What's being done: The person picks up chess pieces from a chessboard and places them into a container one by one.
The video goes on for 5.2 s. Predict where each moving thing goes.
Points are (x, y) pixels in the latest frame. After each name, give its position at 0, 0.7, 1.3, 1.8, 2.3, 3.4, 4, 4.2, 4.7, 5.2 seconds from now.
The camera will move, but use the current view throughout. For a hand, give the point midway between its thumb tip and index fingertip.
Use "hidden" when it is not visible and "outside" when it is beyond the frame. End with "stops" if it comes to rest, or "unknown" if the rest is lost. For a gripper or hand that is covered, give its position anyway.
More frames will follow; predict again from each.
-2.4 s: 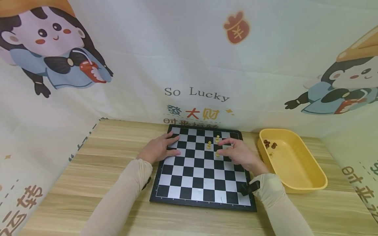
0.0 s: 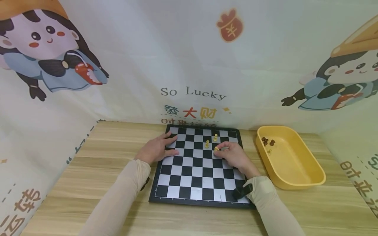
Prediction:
cream chess pawn: (217, 149) (220, 147) (227, 142) (235, 138) (250, 135) (270, 140) (274, 140) (274, 141) (274, 147) (274, 146)
right hand: (209, 149) (212, 146) (218, 142) (226, 138) (239, 136) (260, 140) (264, 139) (263, 141) (262, 145) (262, 147)

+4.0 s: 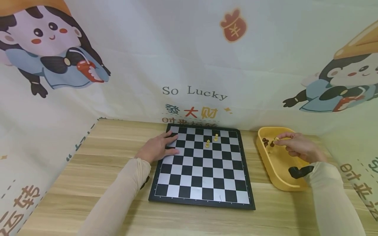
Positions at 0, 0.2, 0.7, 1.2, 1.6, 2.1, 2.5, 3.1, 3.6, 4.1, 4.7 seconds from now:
cream chess pawn: (275, 141) (275, 142) (274, 148) stops
right hand: (264, 140) (263, 142) (262, 146) (263, 147) (262, 148) (261, 147) (262, 143) (253, 133) (239, 131) (226, 130) (218, 129)

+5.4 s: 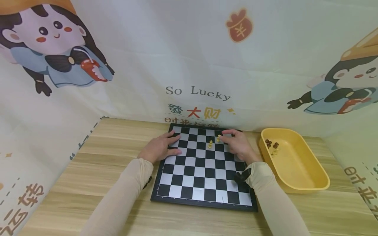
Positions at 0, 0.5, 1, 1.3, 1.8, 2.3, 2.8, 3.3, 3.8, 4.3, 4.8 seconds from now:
cream chess pawn: (219, 138) (219, 138) (219, 138) (219, 138) (219, 138) (219, 137) (225, 132) (230, 129) (238, 127) (247, 127) (258, 128)
right hand: (214, 133) (212, 136) (212, 138) (212, 138) (212, 138) (212, 138) (217, 132) (222, 131) (229, 129) (237, 129) (247, 130)

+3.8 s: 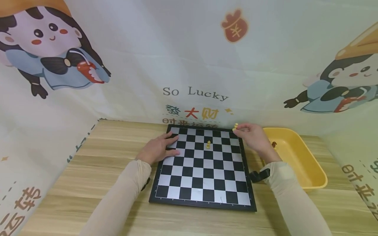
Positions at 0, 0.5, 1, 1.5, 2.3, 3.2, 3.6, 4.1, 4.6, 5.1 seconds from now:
cream chess pawn: (236, 127) (244, 127) (255, 128) (266, 132) (279, 141) (281, 144) (280, 144) (279, 146) (278, 148) (277, 149)
right hand: (227, 129) (235, 129) (245, 130) (255, 134) (267, 141) (269, 145) (268, 145) (267, 147) (266, 148) (268, 141)

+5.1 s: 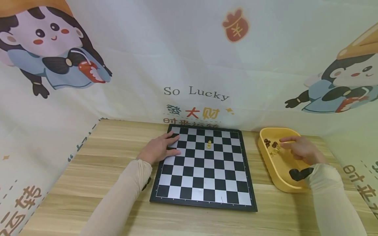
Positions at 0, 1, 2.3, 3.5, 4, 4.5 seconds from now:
right hand: (268, 141) (244, 133) (211, 134) (205, 142) stops

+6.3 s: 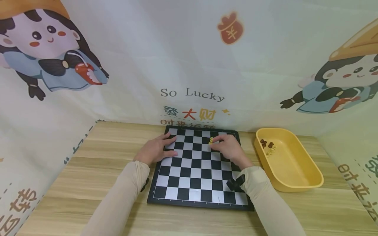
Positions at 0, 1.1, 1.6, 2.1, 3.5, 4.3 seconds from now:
cream chess pawn: (211, 141) (228, 135) (245, 133) (255, 137) (274, 149) (272, 153)
right hand: (205, 141) (221, 136) (236, 134) (246, 139) (264, 149) (262, 154)

